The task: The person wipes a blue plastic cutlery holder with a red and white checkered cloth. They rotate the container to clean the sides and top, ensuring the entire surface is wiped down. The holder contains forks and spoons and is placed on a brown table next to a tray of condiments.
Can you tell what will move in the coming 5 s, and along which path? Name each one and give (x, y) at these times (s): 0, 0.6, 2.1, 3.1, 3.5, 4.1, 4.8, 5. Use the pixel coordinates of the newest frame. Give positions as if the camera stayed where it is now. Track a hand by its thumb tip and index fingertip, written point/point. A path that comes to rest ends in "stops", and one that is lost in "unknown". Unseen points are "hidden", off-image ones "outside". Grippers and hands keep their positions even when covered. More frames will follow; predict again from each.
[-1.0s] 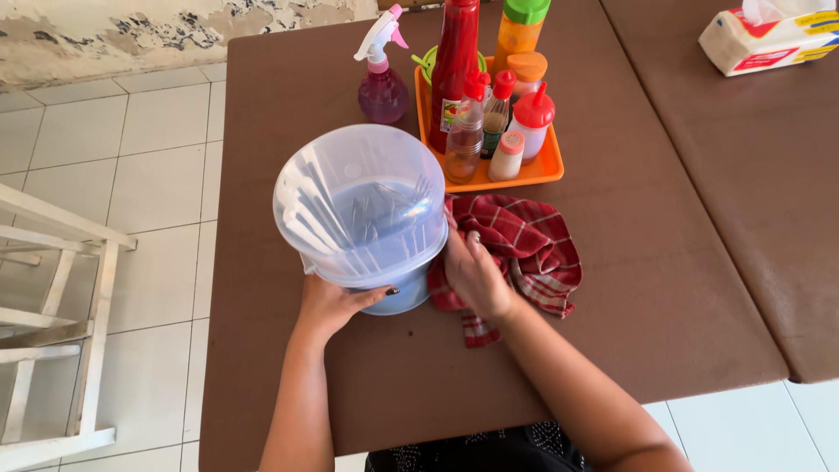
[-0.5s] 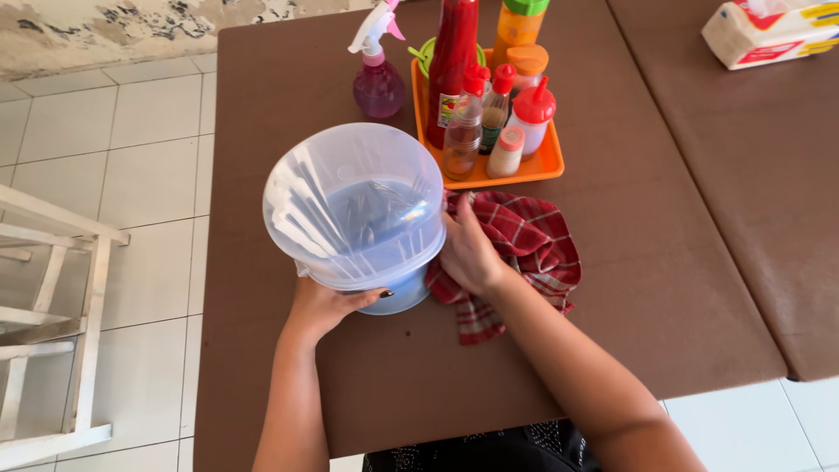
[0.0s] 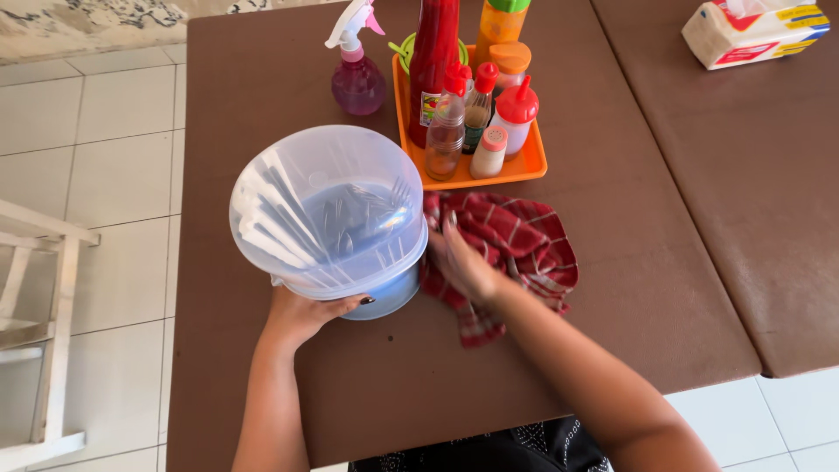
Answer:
blue cutlery holder with clear lid: (334, 223) (327, 227) (353, 220) (337, 228) (323, 226) (327, 219) stops
red and white checkered cloth: (509, 254) (507, 251) (508, 242) (494, 246) (493, 243) (502, 237) (503, 238) (496, 230)
left hand: (363, 300)/(354, 271) (358, 301)/(348, 271) (368, 302)/(353, 268) (367, 306)/(321, 257) (382, 290)/(336, 260) (372, 298)/(355, 270) (366, 304)/(342, 267) (366, 300)/(343, 261)
right hand: (448, 217)/(403, 226) (455, 228)/(412, 234) (442, 230)/(406, 224) (421, 257)/(397, 235) (409, 208)/(367, 202) (418, 198)/(382, 207) (407, 200)/(376, 209) (404, 198)/(370, 201)

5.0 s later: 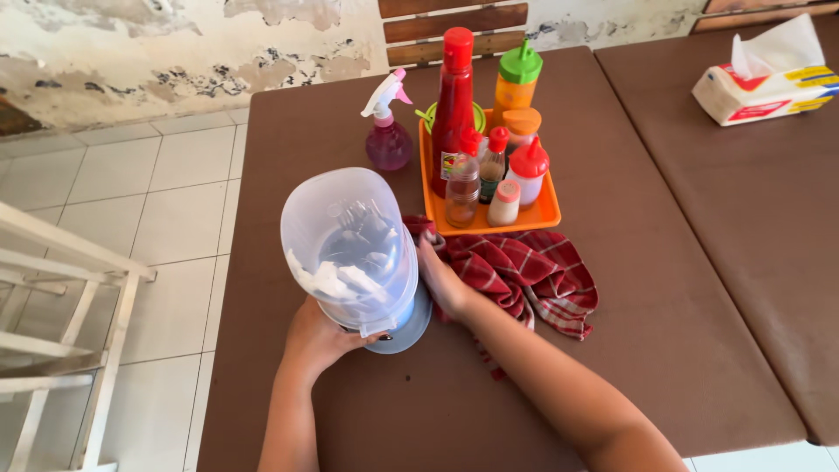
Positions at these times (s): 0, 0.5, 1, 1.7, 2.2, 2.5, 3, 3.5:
blue cutlery holder with clear lid: (354, 260) (359, 264) (361, 266) (366, 265) (371, 276) (364, 271) (361, 263) (350, 260)
red and white checkered cloth: (514, 274) (517, 286) (508, 297) (502, 299) (520, 298) (522, 288) (516, 295) (505, 290)
left hand: (385, 336)/(366, 299) (382, 343)/(365, 301) (381, 342)/(359, 295) (383, 341)/(353, 277) (382, 355)/(338, 270) (383, 351)/(348, 277) (386, 345)/(368, 294) (381, 342)/(367, 301)
right hand: (425, 241)/(396, 244) (433, 263)/(400, 242) (430, 309)/(415, 259) (445, 316)/(417, 289) (439, 265)/(410, 260) (442, 257)/(406, 267) (454, 301)/(423, 290) (426, 305)/(412, 278)

